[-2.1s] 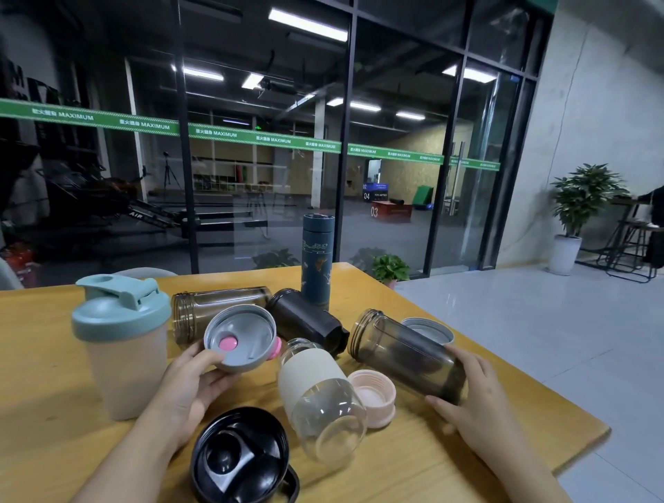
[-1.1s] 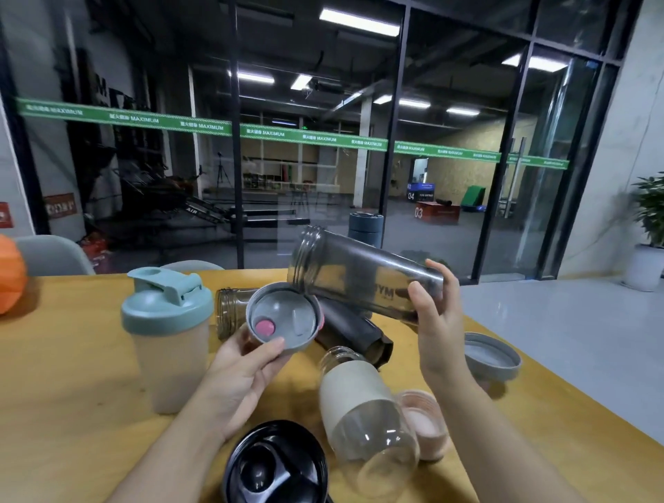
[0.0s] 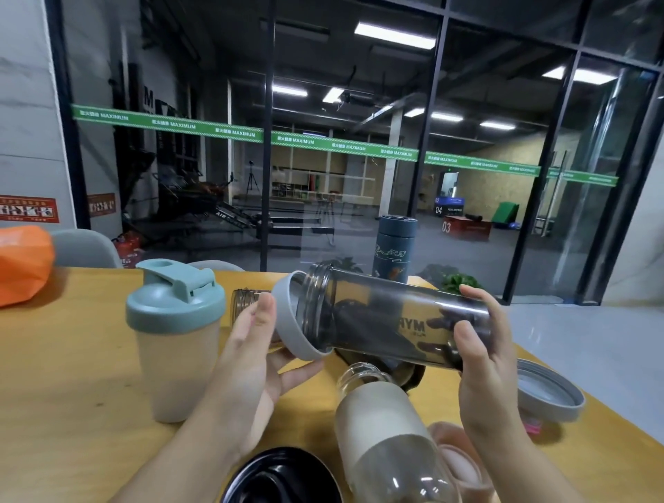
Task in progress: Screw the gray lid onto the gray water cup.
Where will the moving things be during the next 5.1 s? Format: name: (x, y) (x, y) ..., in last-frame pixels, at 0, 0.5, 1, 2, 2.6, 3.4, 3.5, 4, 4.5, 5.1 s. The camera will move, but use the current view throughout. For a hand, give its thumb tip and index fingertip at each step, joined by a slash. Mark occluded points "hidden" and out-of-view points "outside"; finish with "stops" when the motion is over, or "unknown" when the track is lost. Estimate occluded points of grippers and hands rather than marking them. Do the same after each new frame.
gray lid with pink flip cap: (297, 316) (286, 333) (290, 330) (287, 346) (292, 332) (288, 345) (288, 356) (293, 329) (294, 337) (298, 331)
translucent gray shaker cup: (398, 319) (390, 335) (391, 337) (399, 344) (404, 337) (403, 343) (403, 345) (403, 337) (405, 346) (412, 341)
left hand: (273, 297)/(292, 292) (304, 341)/(302, 308) (317, 360)/(287, 278) (322, 335)/(313, 317) (323, 355)/(304, 274) (327, 334)/(320, 319) (322, 332)/(324, 331) (322, 356)/(302, 271) (326, 349)/(314, 293) (331, 356)/(314, 279)
right hand: (456, 326)/(454, 287) (443, 334)/(432, 291) (441, 326)/(410, 310) (432, 338)/(440, 301) (458, 338)/(440, 305) (441, 340)/(449, 298) (446, 344)/(450, 301) (471, 323)/(432, 282) (452, 328)/(443, 317) (470, 325)/(451, 309)

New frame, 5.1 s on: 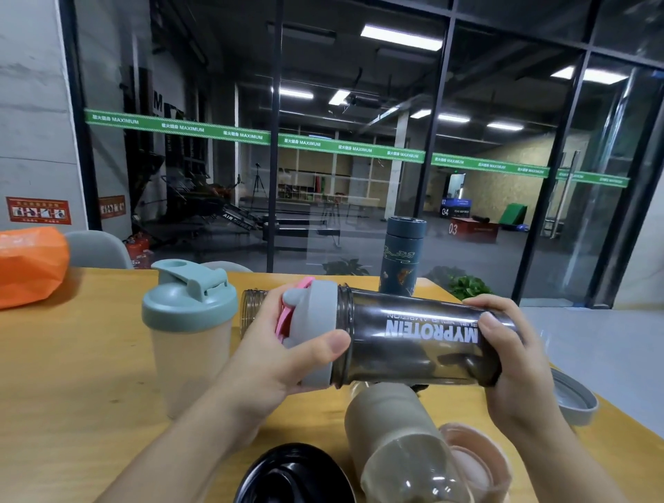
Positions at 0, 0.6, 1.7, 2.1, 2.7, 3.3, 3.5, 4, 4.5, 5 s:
gray lid with pink flip cap: (311, 329) (318, 329) (319, 332) (326, 339) (296, 329) (301, 333) (304, 336) (303, 352) (305, 330) (309, 331)
translucent gray shaker cup: (423, 340) (420, 343) (425, 342) (421, 349) (398, 331) (402, 338) (411, 338) (413, 342) (417, 331) (419, 334)
left hand: (345, 353)/(326, 278) (352, 377)/(326, 274) (356, 381)/(322, 274) (364, 399)/(327, 280) (324, 346)/(304, 281) (336, 351)/(315, 289) (330, 329)/(322, 296) (326, 327)/(339, 330) (338, 324)/(327, 291) (340, 327)/(323, 290)
right hand: (482, 325)/(462, 309) (467, 322)/(449, 318) (471, 318)/(461, 314) (456, 315)/(452, 336) (466, 336)/(442, 281) (462, 315)/(429, 323) (443, 326)/(438, 316) (473, 345)/(453, 291) (464, 332)/(454, 286) (472, 343)/(448, 293)

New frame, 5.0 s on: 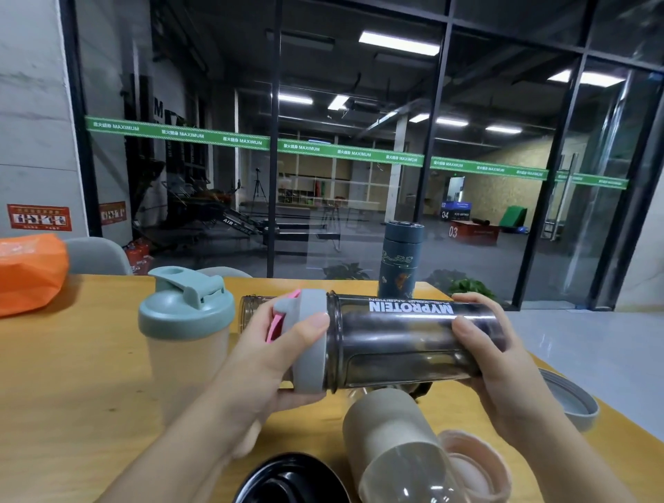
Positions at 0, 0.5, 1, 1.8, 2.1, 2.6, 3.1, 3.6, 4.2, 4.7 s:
gray lid with pink flip cap: (305, 338) (305, 337) (298, 339) (303, 341) (299, 350) (298, 341) (312, 333) (304, 341) (308, 337) (312, 334)
left hand: (335, 334)/(319, 296) (324, 323)/(314, 284) (323, 336)/(320, 296) (343, 327)/(324, 302) (315, 320)/(333, 318) (334, 322)/(322, 303) (346, 369)/(311, 267) (333, 348)/(315, 294) (339, 370)/(312, 280) (346, 388)/(309, 274)
right hand: (468, 349)/(445, 298) (460, 343)/(452, 291) (455, 352)/(462, 295) (458, 343)/(462, 289) (458, 352)/(460, 293) (458, 353)/(462, 267) (453, 326)/(434, 314) (453, 341)/(455, 295) (464, 338)/(447, 296) (459, 325)/(440, 314)

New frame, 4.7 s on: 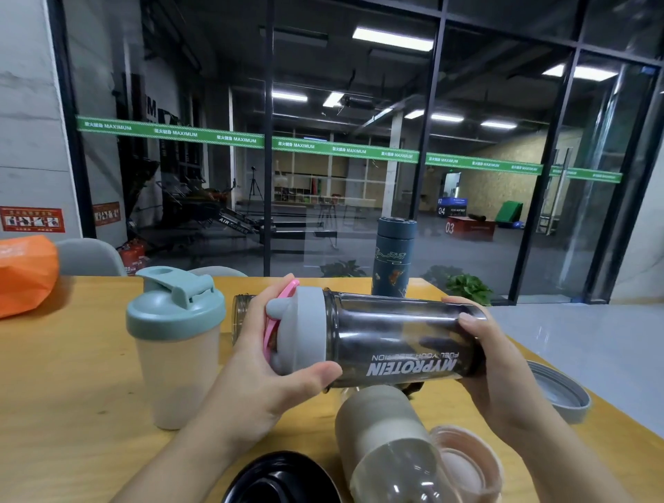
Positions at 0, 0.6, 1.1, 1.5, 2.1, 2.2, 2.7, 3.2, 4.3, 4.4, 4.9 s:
gray lid with pink flip cap: (300, 332) (282, 337) (291, 334) (294, 336) (282, 332) (287, 334) (286, 333) (277, 328) (280, 311) (278, 308) (289, 309)
translucent gray shaker cup: (407, 338) (387, 334) (401, 341) (400, 344) (392, 334) (396, 341) (389, 336) (384, 332) (389, 320) (389, 318) (394, 328)
left hand: (334, 386)/(297, 272) (307, 343)/(294, 294) (318, 372)/(296, 279) (322, 368)/(298, 281) (306, 352)/(291, 279) (311, 358)/(294, 282) (309, 352)/(283, 274) (303, 344)/(289, 284) (305, 326)/(289, 275) (304, 326)/(286, 271) (323, 341)/(296, 259)
right hand: (451, 321)/(431, 309) (458, 343)/(433, 280) (466, 306)/(425, 340) (464, 313)/(433, 297) (471, 332)/(421, 321) (467, 328)/(422, 342) (442, 362)/(426, 288) (434, 346)/(418, 311) (440, 353)/(432, 280) (434, 356)/(429, 282) (450, 321)/(414, 350)

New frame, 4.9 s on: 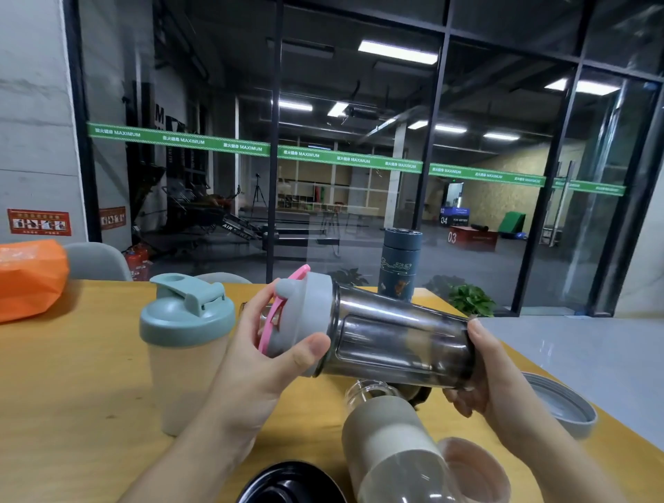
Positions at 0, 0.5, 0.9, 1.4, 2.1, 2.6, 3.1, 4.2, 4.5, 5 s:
gray lid with pink flip cap: (301, 318) (278, 319) (280, 320) (292, 319) (281, 331) (299, 321) (292, 337) (310, 328) (310, 325) (311, 331)
translucent gray shaker cup: (402, 339) (382, 326) (387, 332) (389, 336) (383, 338) (400, 339) (395, 345) (406, 346) (407, 340) (414, 345)
left hand: (336, 351)/(307, 269) (293, 323)/(286, 288) (296, 321)/(293, 291) (321, 331)/(297, 270) (300, 319)/(297, 308) (332, 352)/(301, 273) (303, 326)/(303, 314) (339, 381)/(300, 282) (340, 366)/(301, 280) (342, 376)/(303, 288)
right hand: (457, 334)/(420, 361) (425, 380)/(439, 290) (441, 381)/(432, 304) (455, 339)/(428, 363) (425, 381)/(436, 304) (450, 335)/(432, 354) (443, 358)/(437, 302) (447, 330)/(433, 358) (448, 322)/(429, 315) (466, 331)/(439, 330)

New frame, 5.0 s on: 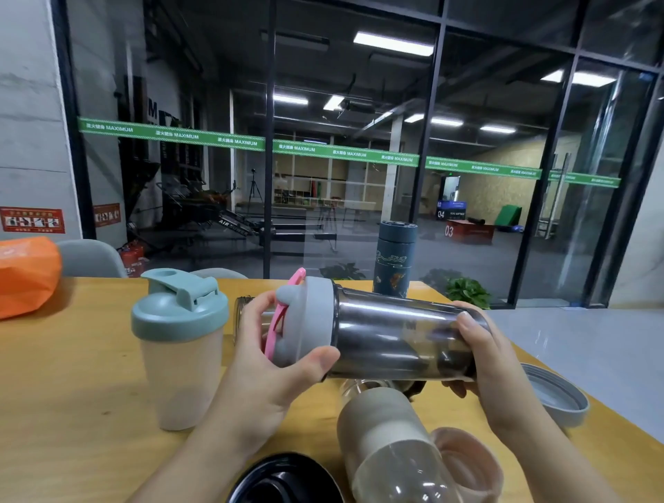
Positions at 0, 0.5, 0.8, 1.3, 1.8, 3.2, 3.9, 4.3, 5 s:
gray lid with pink flip cap: (303, 324) (296, 318) (296, 316) (340, 269) (437, 237) (459, 277) (458, 279) (455, 276) (478, 267)
translucent gray shaker cup: (407, 336) (392, 327) (392, 325) (406, 311) (444, 294) (451, 330) (448, 330) (447, 327) (474, 312)
translucent gray shaker cup: (242, 308) (242, 308) (242, 308) (242, 308) (242, 308) (317, 270) (362, 259) (379, 267) (386, 320)
left hand: (334, 368)/(295, 281) (327, 359)/(282, 272) (329, 364)/(283, 268) (354, 305)/(285, 225) (324, 253)/(304, 226) (297, 309)/(295, 245) (324, 329)/(319, 251) (324, 337)/(339, 251) (324, 385)/(339, 286)
right hand: (458, 322)/(432, 322) (400, 378)/(434, 281) (399, 375)/(419, 283) (400, 363)/(434, 284) (420, 321)/(458, 292) (423, 353)/(461, 338) (421, 355)/(459, 349) (418, 352)/(464, 344) (431, 340)/(430, 300)

